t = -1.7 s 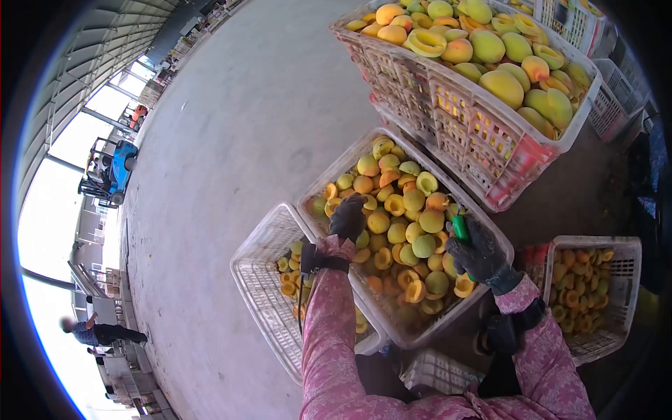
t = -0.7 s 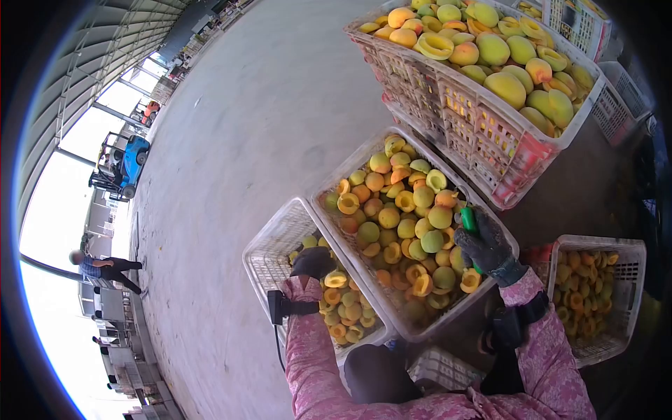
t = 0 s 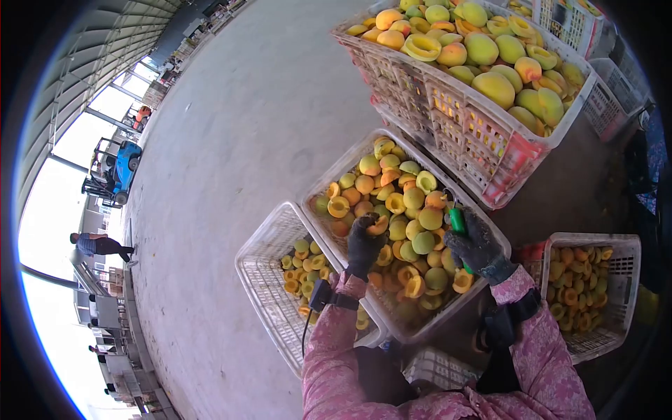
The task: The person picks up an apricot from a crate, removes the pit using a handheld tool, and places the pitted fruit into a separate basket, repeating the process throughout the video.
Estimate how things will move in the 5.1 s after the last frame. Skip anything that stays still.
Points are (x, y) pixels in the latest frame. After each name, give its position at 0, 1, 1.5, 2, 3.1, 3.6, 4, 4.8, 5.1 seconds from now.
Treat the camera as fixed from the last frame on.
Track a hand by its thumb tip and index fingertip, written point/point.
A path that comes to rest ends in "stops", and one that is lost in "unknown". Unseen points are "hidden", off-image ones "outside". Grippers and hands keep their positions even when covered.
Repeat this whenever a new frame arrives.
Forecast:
green-handled pitting tool: (457, 218) (434, 235) (432, 235) (435, 234) (447, 222) (442, 225) (435, 246) (420, 310) (415, 297)
yellow-orange apricot half: (378, 225) (414, 247) hidden hidden hidden hidden hidden hidden hidden
golden apricot half: hidden hidden hidden hidden (373, 212) (427, 251) (409, 277) (374, 284) (378, 289)
left hand: (385, 230)/(376, 216) (411, 251)/(413, 243) (371, 262)/(367, 251) (337, 197)/(327, 187) (367, 215)/(368, 197) (426, 249)/(421, 229) (436, 283)/(424, 262) (397, 280)/(389, 261) (364, 271)/(389, 259)
right hand: (448, 234)/(451, 212) (424, 264)/(423, 251) (423, 255)/(425, 245) (425, 253)/(432, 232) (435, 240)/(437, 225) (435, 246)/(437, 230) (431, 269)/(431, 245) (418, 323)/(410, 311) (417, 324)/(411, 308)

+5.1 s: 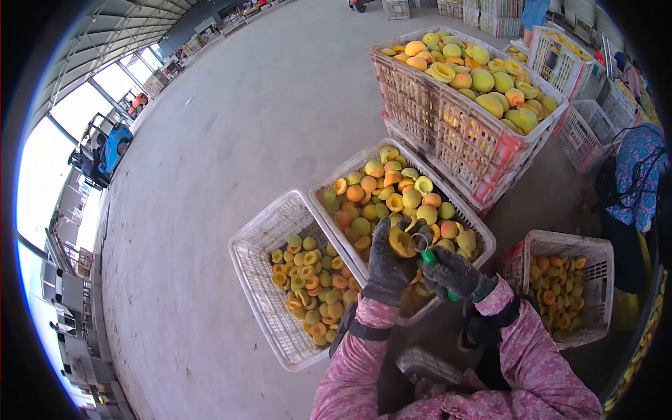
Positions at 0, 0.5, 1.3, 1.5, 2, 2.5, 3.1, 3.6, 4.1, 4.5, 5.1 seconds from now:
green-handled pitting tool: (428, 256) (423, 260) (432, 262) (446, 243) (446, 247) (444, 248) (443, 249) (441, 254) (436, 257) (435, 259) (443, 233)
golden apricot half: (401, 241) (404, 247) (373, 246) hidden hidden hidden hidden hidden hidden hidden hidden
pale yellow apricot half: hidden hidden hidden hidden (370, 218) (384, 221) hidden hidden hidden hidden hidden
red-blushed orange apricot half: hidden hidden hidden hidden hidden hidden hidden hidden (363, 229) (357, 236) (415, 241)
left hand: (392, 224)/(411, 216) (395, 226)/(408, 222) (364, 228)/(373, 223) (334, 236)/(324, 230) (377, 222)/(371, 212) (367, 212)/(388, 203) (312, 232)/(302, 229) (375, 237)/(366, 229) (362, 241)/(356, 228) (351, 245)/(350, 229) (411, 252)/(408, 229)
right hand: (430, 282)/(425, 267) (422, 279)/(415, 264) (436, 288)/(427, 280) (445, 262)/(445, 251) (448, 262)/(449, 240) (445, 264)/(442, 240) (443, 262)/(443, 241) (441, 266)/(442, 244) (438, 269)/(438, 249) (437, 272)/(434, 252) (437, 249)/(431, 235)

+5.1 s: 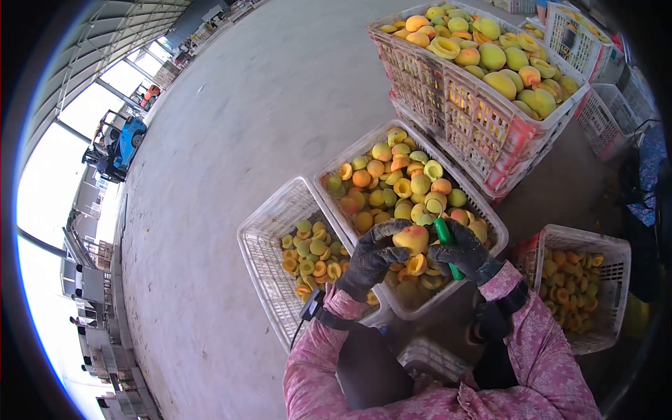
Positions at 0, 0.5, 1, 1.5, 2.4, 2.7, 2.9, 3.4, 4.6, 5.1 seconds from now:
green-handled pitting tool: (442, 231) (445, 234) (440, 251) (423, 270) (448, 246) (449, 245) (448, 242) (446, 239) (461, 219) (459, 222)
red-blushed orange apricot half: (411, 239) (422, 245) (399, 247) (407, 251) hidden hidden hidden hidden hidden hidden
left hand: (405, 251)/(403, 225) (416, 251)/(419, 219) (376, 229)/(402, 214) (421, 243)/(411, 218) (352, 238)/(343, 235) (393, 239)/(387, 232) (391, 233)/(382, 228) (370, 239)/(360, 227) (345, 249)/(336, 233) (385, 246)/(378, 231)
right hand: (434, 249)/(430, 232) (431, 259)/(430, 236) (432, 267)/(432, 247) (423, 288)/(421, 266) (449, 260)/(453, 239) (451, 259)/(455, 237) (450, 257)/(452, 234) (447, 255)/(449, 230) (453, 231)/(452, 221) (452, 236)/(452, 226)

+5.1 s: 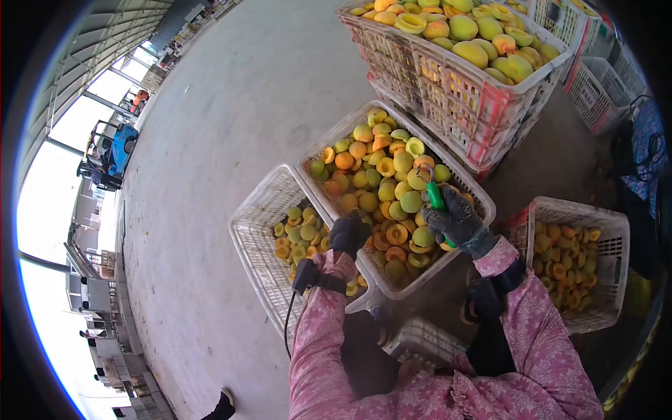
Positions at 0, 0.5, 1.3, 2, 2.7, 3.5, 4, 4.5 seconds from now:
green-handled pitting tool: (434, 195) (431, 197) (421, 205) (429, 198) (426, 202) (422, 205) stops
left hand: (367, 225)/(360, 211) (401, 231)/(394, 227) (360, 216)/(355, 214) (374, 230)/(373, 220) (311, 223)/(302, 219) (364, 230)/(364, 234) (374, 225)/(370, 210) (354, 214)/(374, 201)
right hand: (426, 210)/(427, 200) (424, 215)/(425, 200) (417, 224)/(419, 200) (422, 216)/(425, 196) (421, 219)/(425, 196) (418, 225)/(419, 201) (415, 222)/(413, 202) (417, 227)/(414, 205)

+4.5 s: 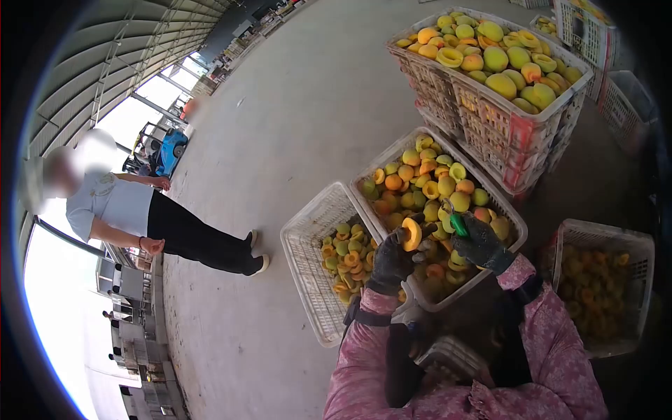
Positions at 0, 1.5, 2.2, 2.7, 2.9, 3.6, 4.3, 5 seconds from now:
green-handled pitting tool: (458, 223) (460, 220) (465, 215) (465, 216) (462, 217) (438, 247) (434, 256) (457, 238)
large orange apricot half: (411, 234) (443, 236) (428, 229) (426, 231) (425, 233) (411, 233) (418, 240) hidden
left hand: (400, 227)/(418, 217) (427, 239)/(442, 219) (423, 227)/(438, 219) (420, 225)/(437, 221) (417, 227)/(434, 223) (395, 216)/(419, 209) (408, 223)/(420, 217) (397, 240)/(392, 236)
right hand: (454, 243)/(452, 223) (454, 241)/(454, 220) (456, 229)/(454, 219) (457, 228)/(454, 218) (456, 231)/(453, 221) (439, 265)/(434, 252) (434, 270)/(433, 250) (459, 251)/(462, 230)

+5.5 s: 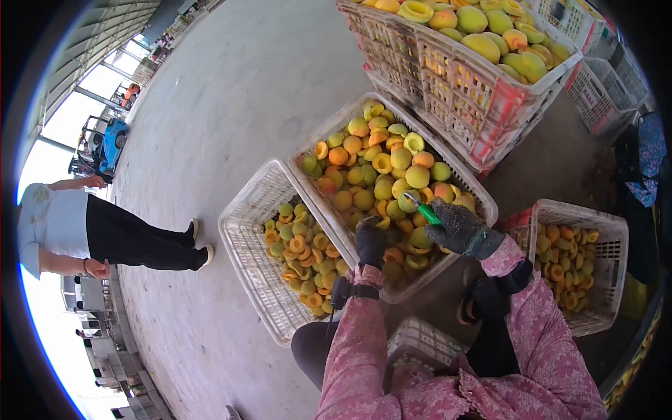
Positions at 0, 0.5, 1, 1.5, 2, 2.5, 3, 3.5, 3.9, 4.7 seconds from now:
green-handled pitting tool: (428, 213) (429, 208) (425, 215) (427, 214) (423, 217) (424, 219) (425, 218) (430, 212) (433, 205) (434, 198)
orange apricot half: hidden hidden hidden (393, 239) (378, 245) hidden hidden hidden hidden hidden
yellow-green apricot half: hidden hidden hidden hidden hidden hidden (401, 246) (336, 250) hidden hidden
left hand: (386, 226)/(380, 218) (374, 228)/(367, 218) (393, 243)/(393, 231) (389, 243)/(389, 224) (375, 248)/(367, 232) (387, 252)/(383, 242) (404, 258)/(399, 226) (341, 252)/(333, 230) (395, 215)/(394, 192) (401, 216)/(400, 199)
right hand: (429, 230)/(431, 205) (429, 226)/(433, 197) (425, 233)/(430, 203) (426, 234)/(429, 203) (424, 237)/(428, 204) (425, 237)/(428, 211) (426, 236)/(430, 210) (430, 233)/(435, 203) (432, 225)/(438, 194) (431, 217)/(434, 188)

